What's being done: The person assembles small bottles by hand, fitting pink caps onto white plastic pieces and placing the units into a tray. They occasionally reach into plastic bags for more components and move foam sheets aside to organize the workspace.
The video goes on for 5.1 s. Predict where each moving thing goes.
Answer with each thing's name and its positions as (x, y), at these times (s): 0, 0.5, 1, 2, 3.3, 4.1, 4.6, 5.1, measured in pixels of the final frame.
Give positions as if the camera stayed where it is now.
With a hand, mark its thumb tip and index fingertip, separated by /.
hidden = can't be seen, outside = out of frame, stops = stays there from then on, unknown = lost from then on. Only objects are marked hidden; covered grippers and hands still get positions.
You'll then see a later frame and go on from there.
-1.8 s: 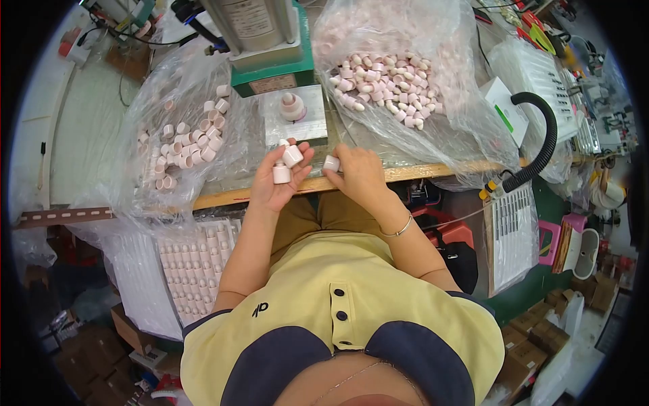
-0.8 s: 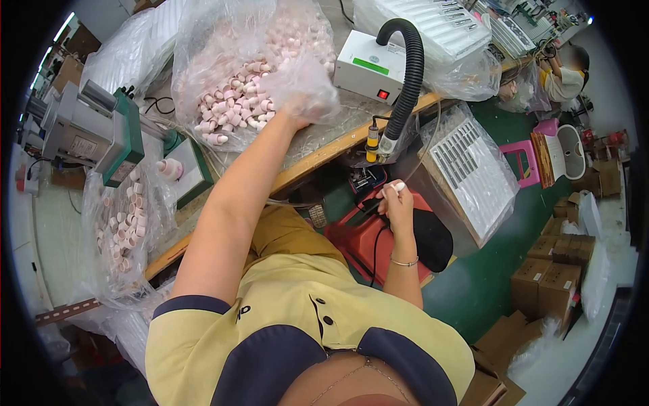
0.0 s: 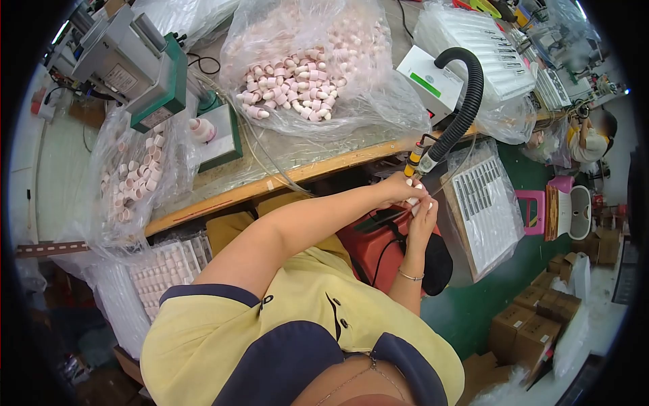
bunch of assembled pink and white bottles: (414, 186) (342, 197) (172, 346) (204, 359) hidden hidden hidden hidden
assembled pink and white bottle: (202, 129) (202, 129) (202, 129) (202, 129) (203, 128) (173, 166) (158, 188) (199, 179)
white-tipped plastic piece: hidden hidden hidden hidden hidden (273, 122) (194, 166) (190, 159)
pink cap: hidden hidden hidden hidden hidden (130, 179) (146, 183) (180, 163)
left hand: (424, 194)/(422, 196) (349, 204)/(350, 196) (180, 344)/(169, 339) (207, 361)/(199, 360) (188, 129)/(183, 122) (141, 177)/(135, 175) (161, 185)/(151, 178) (180, 156)/(197, 155)
right hand: (426, 197)/(418, 201) (362, 189)/(351, 179) (199, 261)/(196, 250) (215, 240)/(214, 232) (270, 101)/(267, 86) (272, 122)/(273, 112) (196, 174)/(194, 160) (196, 165)/(189, 152)

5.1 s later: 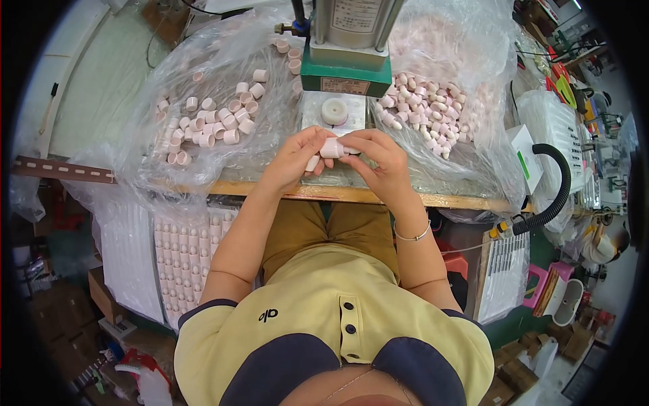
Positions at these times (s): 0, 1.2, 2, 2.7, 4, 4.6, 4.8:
assembled pink and white bottle: (312, 162) hidden (307, 153) (308, 119) (227, 135) (294, 156) (296, 156)
white-tipped plastic piece: (347, 150) (336, 103) (336, 103) (336, 103) hidden hidden (311, 150)
pink cap: (331, 148) (335, 112) (335, 112) (335, 112) hidden (306, 171) (308, 159)
white-tipped plastic piece: hidden (416, 117) (350, 146) (377, 125) (335, 102) stops
pink cap: hidden (219, 127) (331, 146) (360, 122) (334, 112) stops
white-tipped plastic piece: hidden hidden hidden hidden (408, 109) (345, 154) (349, 155)
pink cap: hidden hidden hidden hidden (243, 126) (328, 154) (328, 152)
left hand: (325, 136)/(339, 142) (236, 145)/(227, 132) (323, 141)/(329, 143) (332, 110)/(320, 96) (249, 137)/(241, 126) (318, 156)/(324, 155) (327, 164)/(328, 151)
right hand: (346, 157)/(348, 142) (395, 119)/(406, 111) (346, 158)/(346, 136) (363, 134)/(368, 118) (401, 115)/(409, 105) (340, 164)/(342, 148) (343, 160)/(346, 152)

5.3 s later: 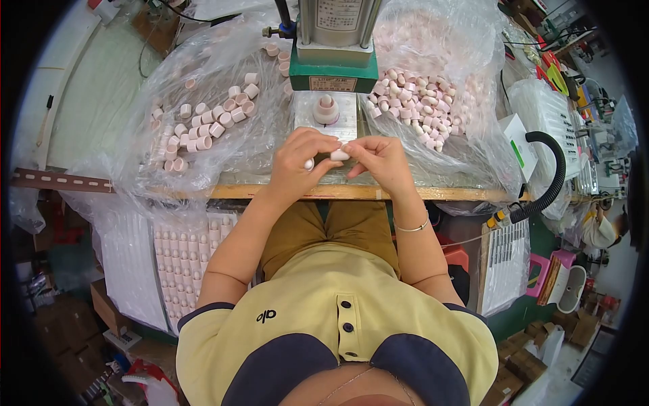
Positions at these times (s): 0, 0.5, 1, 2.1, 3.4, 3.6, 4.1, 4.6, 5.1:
assembled pink and white bottle: (308, 164) (273, 122) (348, 176) (474, 229) hidden hidden hidden hidden hidden
white-tipped plastic piece: (291, 129) (279, 110) (361, 170) hidden hidden hidden hidden hidden hidden
pink cap: (292, 139) (283, 120) (358, 180) hidden hidden hidden hidden hidden hidden
white-tipped plastic piece: (326, 103) (290, 106) (373, 175) hidden hidden hidden hidden hidden hidden
pink cap: (326, 112) (299, 118) (373, 188) hidden hidden hidden hidden hidden hidden
white-tipped plastic piece: (346, 149) (327, 99) stops
pink cap: (338, 155) (335, 105) (325, 111) stops
white-tipped plastic piece: hidden hidden hidden hidden hidden hidden (410, 110) (410, 146) (320, 153)
pink cap: hidden hidden hidden hidden hidden hidden hidden (179, 167) (300, 152)
left hand: (337, 161)/(334, 143) (305, 120)/(283, 90) (373, 192)/(370, 138) (475, 250)/(484, 225) (231, 348)/(218, 343) (211, 335)/(207, 337) (179, 316)/(173, 319) (185, 172)/(175, 165) (299, 165)/(307, 145)
right hand: (348, 146)/(345, 147) (325, 111)/(333, 104) (378, 166)/(374, 156) (484, 228)/(482, 224) (406, 118)/(415, 111) (403, 113)/(412, 102) (404, 116)/(411, 111) (404, 149)/(408, 138) (324, 163)/(322, 145)

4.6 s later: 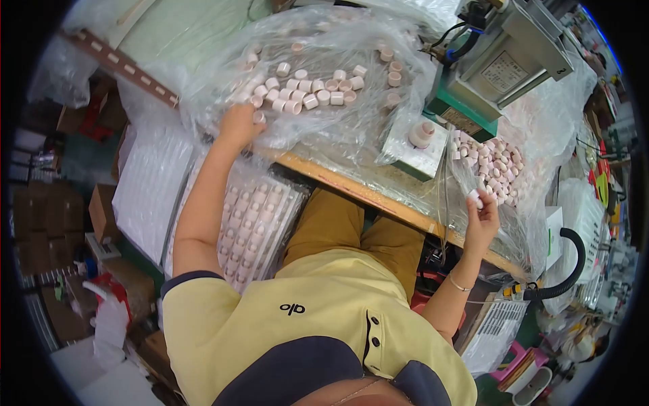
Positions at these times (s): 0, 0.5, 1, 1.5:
white-tipped plastic piece: (477, 199) (416, 172) (445, 184) (447, 177)
pink cap: (259, 118) (396, 163) (431, 178) (434, 172)
left hand: (262, 126)/(255, 114) (391, 173)/(404, 159) (429, 172)/(430, 172) (430, 175)/(431, 156)
right hand: (471, 199)/(478, 191) (415, 182)/(422, 167) (440, 190)/(448, 178) (441, 176)/(443, 168)

